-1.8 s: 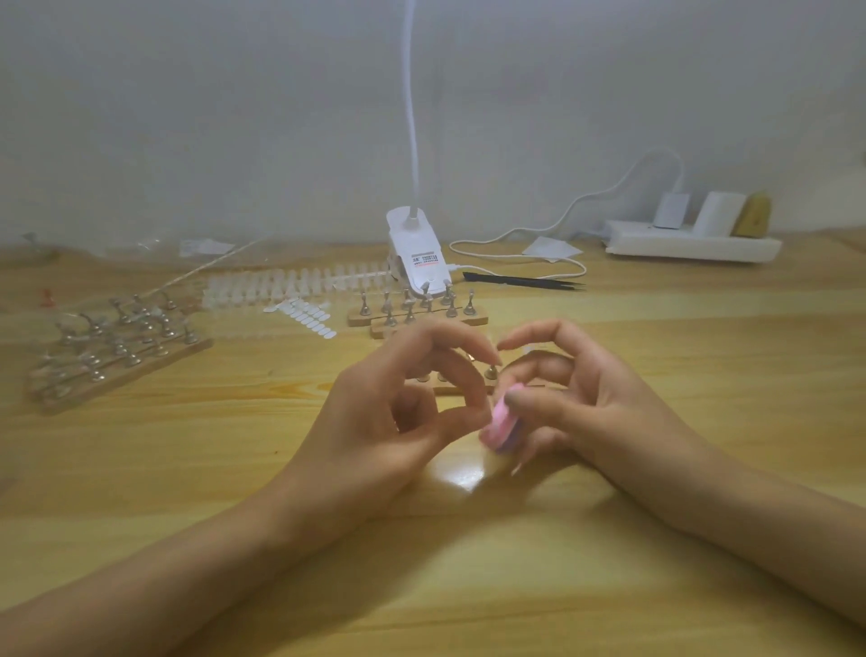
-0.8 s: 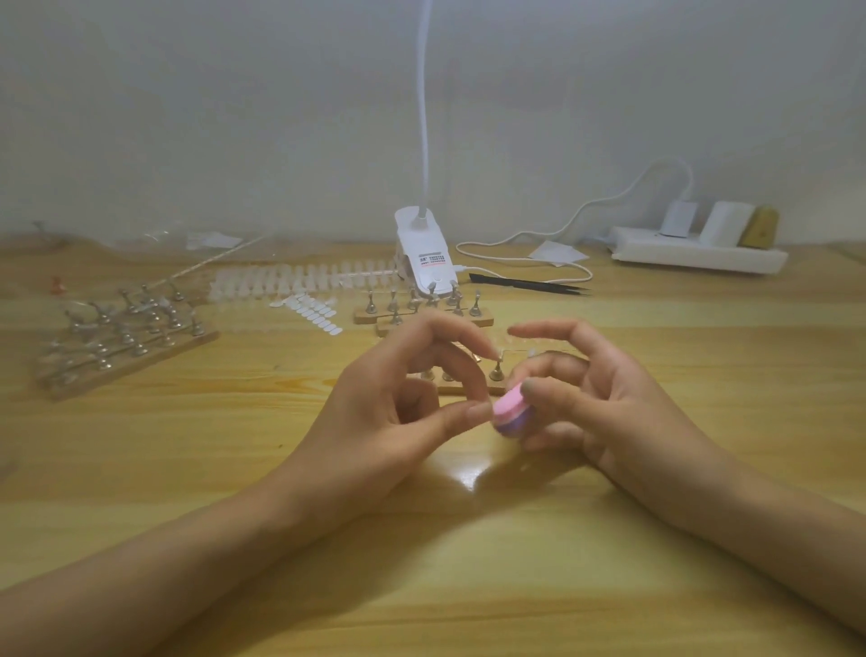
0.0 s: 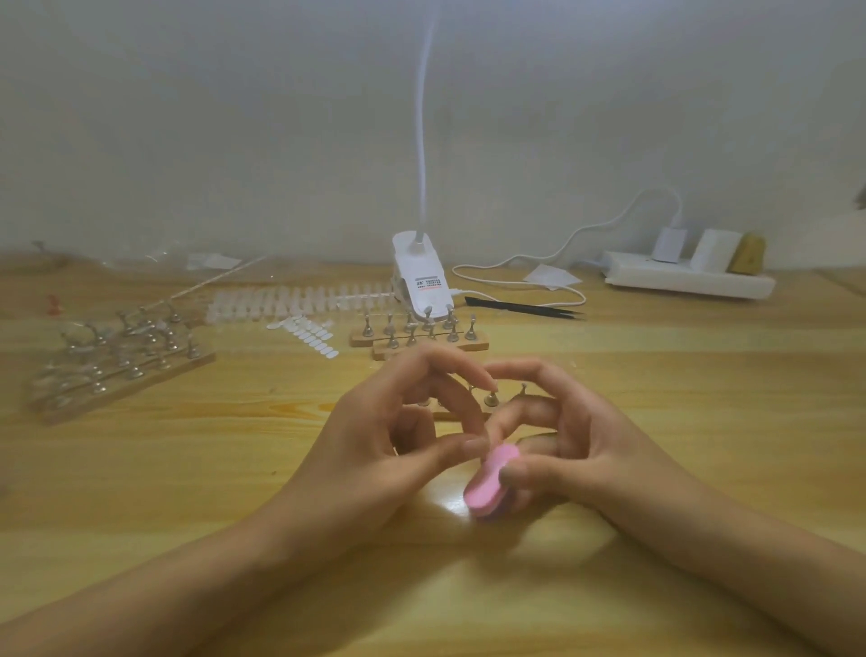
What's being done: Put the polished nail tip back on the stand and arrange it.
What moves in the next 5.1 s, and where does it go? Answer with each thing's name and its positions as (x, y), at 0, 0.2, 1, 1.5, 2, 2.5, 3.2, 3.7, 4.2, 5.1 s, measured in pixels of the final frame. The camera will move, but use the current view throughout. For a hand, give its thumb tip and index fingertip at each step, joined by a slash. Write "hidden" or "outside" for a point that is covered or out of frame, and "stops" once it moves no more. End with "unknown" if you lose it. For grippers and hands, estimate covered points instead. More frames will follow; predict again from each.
pink and purple nail buffer: (491, 481) (508, 445) (489, 499) (496, 476) (491, 485) (496, 506) (516, 444) (496, 480) (494, 469) (493, 480)
left hand: (493, 436)/(486, 388) (494, 440)/(487, 394) (497, 438)/(492, 366) (493, 438)/(493, 381) (491, 432)/(488, 371) (494, 435)/(500, 373) (492, 432)/(490, 362) (493, 433)/(495, 352) (494, 435)/(498, 356) (494, 433)/(493, 360)
right hand: (487, 459)/(478, 365) (502, 432)/(496, 346) (487, 477)/(478, 347) (488, 457)/(489, 334) (484, 459)/(478, 348) (480, 468)/(471, 366) (519, 415)/(485, 348) (490, 447)/(476, 343) (487, 440)/(483, 344) (489, 455)/(480, 350)

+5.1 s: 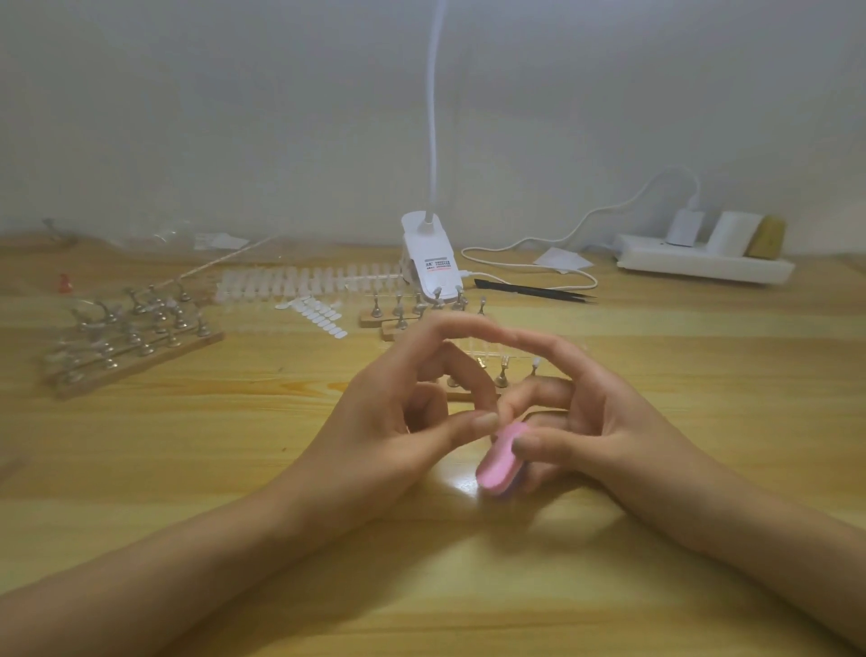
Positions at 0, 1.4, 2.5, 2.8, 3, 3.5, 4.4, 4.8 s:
pink and purple nail buffer: (503, 458) (514, 431) (513, 442) (501, 464) (507, 457) (506, 460) (513, 461) (529, 410)
left hand: (506, 412)/(506, 338) (507, 416)/(509, 360) (504, 416)/(503, 360) (504, 418)/(506, 362) (504, 418)/(505, 363) (503, 419)/(507, 366) (504, 418)/(512, 362) (507, 424)/(520, 359)
right hand: (501, 434)/(492, 329) (505, 423)/(496, 323) (505, 423)/(499, 323) (497, 433)/(491, 325) (498, 432)/(495, 324) (496, 434)/(490, 329) (499, 432)/(490, 332) (526, 382)/(515, 333)

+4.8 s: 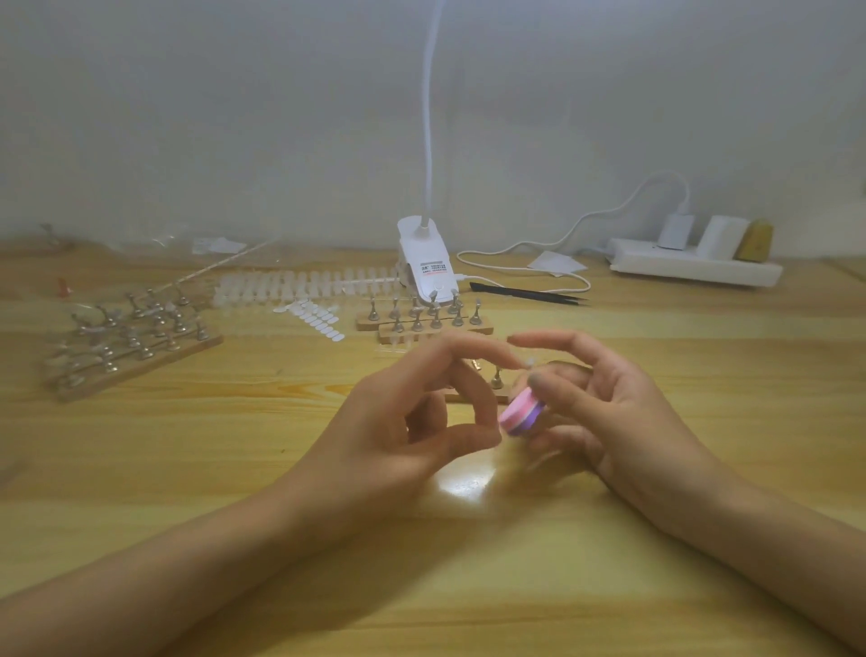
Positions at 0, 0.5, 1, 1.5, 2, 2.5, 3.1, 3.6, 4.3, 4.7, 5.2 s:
pink and purple nail buffer: (522, 410) (579, 380) (575, 402) (575, 402) (575, 402) (575, 402) (575, 402) (575, 402) (575, 402) hidden hidden
clear artificial nail tip: (498, 433) (471, 411) (467, 404) (433, 359) (425, 367) (421, 367) (429, 371) (423, 367) hidden hidden hidden
left hand: (501, 425)/(513, 362) (475, 404)/(469, 317) (474, 396)/(469, 308) (449, 388)/(440, 302) (444, 382)/(423, 276) (444, 383)/(421, 281) (443, 382)/(426, 285) (443, 381)/(424, 289) (439, 387)/(426, 293) (434, 385)/(426, 303) (425, 384)/(429, 304)
right hand: (519, 384)/(509, 336) (567, 386)/(572, 354) (457, 416)/(474, 400) (427, 366)/(430, 349) (419, 376)/(423, 363) (414, 363)/(421, 361) (425, 381)/(421, 290) (417, 372)/(408, 302) (441, 375)/(433, 347) (430, 431)/(440, 416) (466, 452)/(461, 445)

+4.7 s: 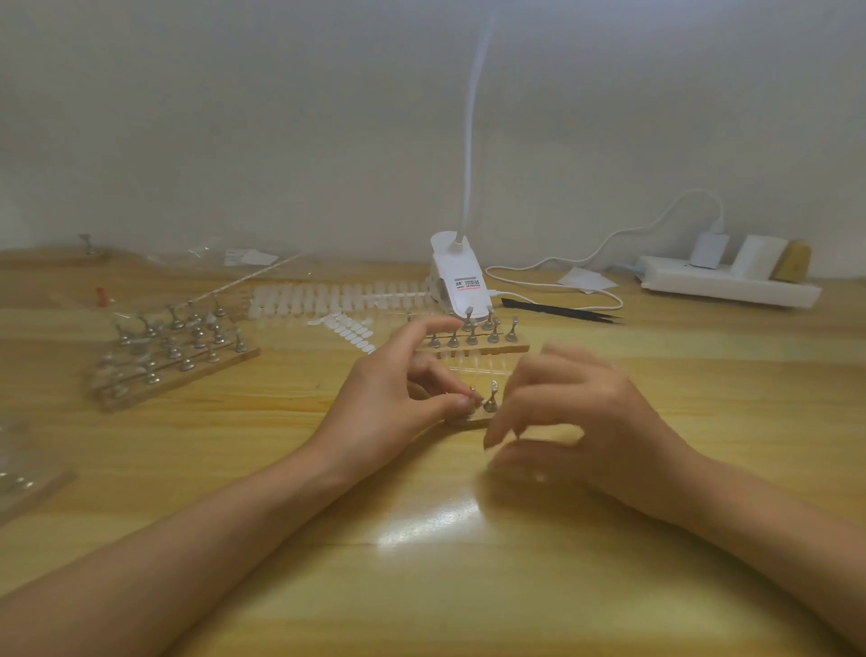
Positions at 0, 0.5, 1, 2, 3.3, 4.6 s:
clear artificial nail tip: hidden hidden (510, 463) (501, 458) (462, 337) (461, 389)
left hand: (476, 403)/(469, 320) (467, 401)/(473, 320) (472, 406)/(475, 329) (490, 387)/(494, 379) (459, 347)/(469, 337) (479, 401)/(460, 308)
right hand: (478, 451)/(487, 435) (512, 473)/(510, 466) (516, 466)/(517, 462) (494, 464)/(515, 446) (460, 343)/(467, 333) (458, 396)/(462, 389)

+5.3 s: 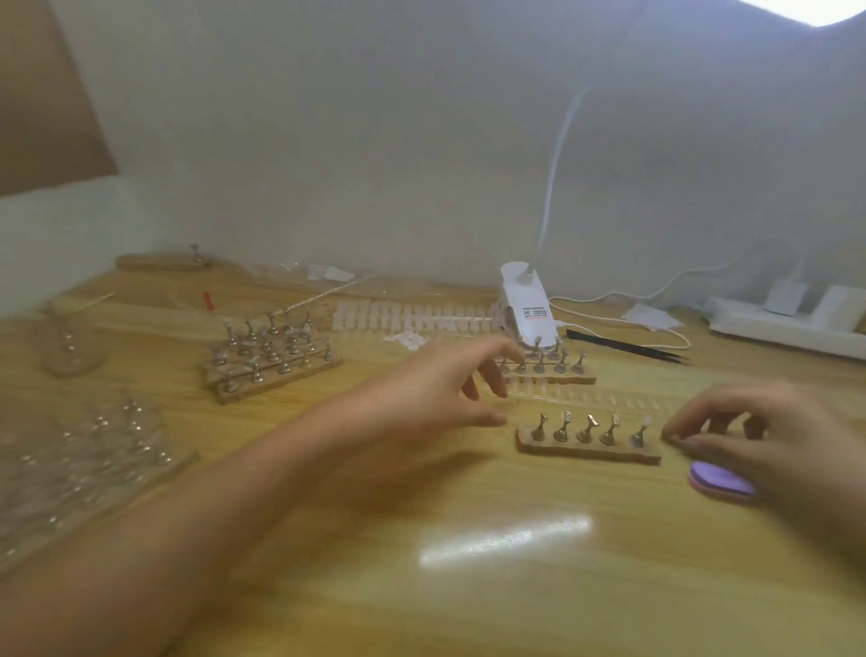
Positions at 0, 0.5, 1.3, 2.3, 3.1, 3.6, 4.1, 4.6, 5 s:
clear sheet of white adhesive tabs: (407, 340) (415, 358) (406, 373) (407, 372) stops
single white adhesive tab: hidden hidden (452, 388) (452, 389) (661, 378) (613, 428) (590, 437) (589, 442) (587, 446)
metal nail holder peg: (539, 428) (539, 428) (539, 428) (539, 428) (539, 428) (552, 433) (570, 440) (573, 447) (573, 448)
left hand: (508, 415)/(529, 355) (417, 409)/(417, 372) (429, 440)/(440, 390) (428, 434)/(444, 385) (547, 438)/(559, 337) (557, 440)/(579, 346) (575, 437)/(580, 347) (584, 442)/(587, 349) (586, 445)/(588, 356)
right hand: (677, 456)/(667, 438) (707, 450)/(681, 439) (451, 375)/(452, 372) (448, 372)/(450, 370) (678, 388)/(655, 385) (631, 438)/(609, 436) (607, 441)/(588, 440) (598, 448)/(592, 452) (595, 452)/(589, 453)

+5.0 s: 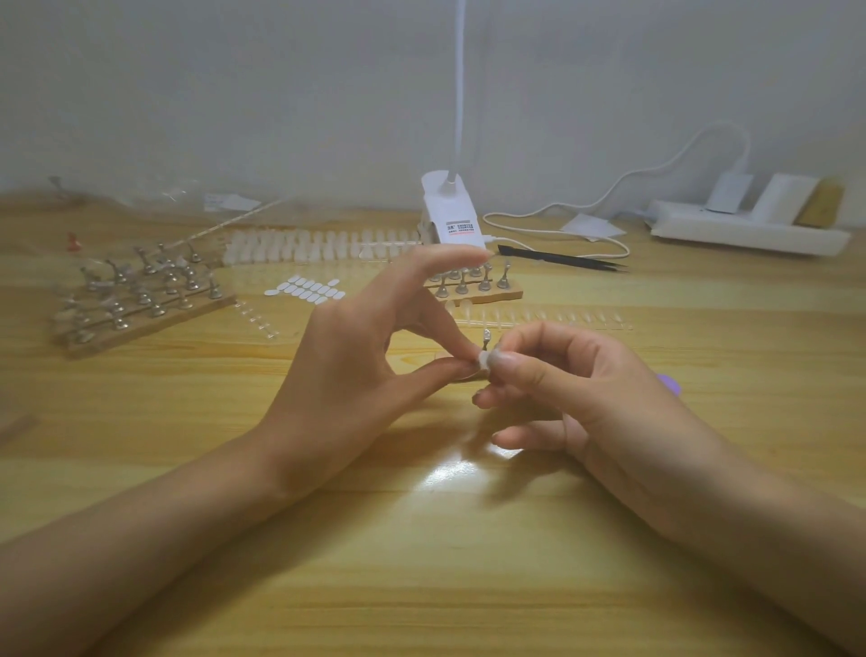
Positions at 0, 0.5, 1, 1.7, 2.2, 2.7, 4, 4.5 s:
single white adhesive tab: (486, 360) (486, 363) (494, 366) (511, 363) (523, 362) (501, 369) (508, 361) (519, 338)
metal nail holder peg: (479, 366) (481, 369) (488, 374) (495, 399) (510, 368) (493, 374) (493, 369) (495, 359)
left hand: (491, 360)/(488, 257) (497, 347)/(507, 261) (496, 381)/(506, 236) (498, 401)/(552, 273) (518, 354)/(509, 310) (500, 370)/(499, 268) (502, 370)/(493, 279) (504, 361)/(487, 282)
right hand: (493, 365)/(490, 368) (481, 371)/(498, 363) (503, 369)/(516, 378) (499, 401)/(514, 411) (520, 359)/(542, 385) (509, 368)/(507, 381) (515, 359)/(516, 388) (520, 334)/(530, 366)

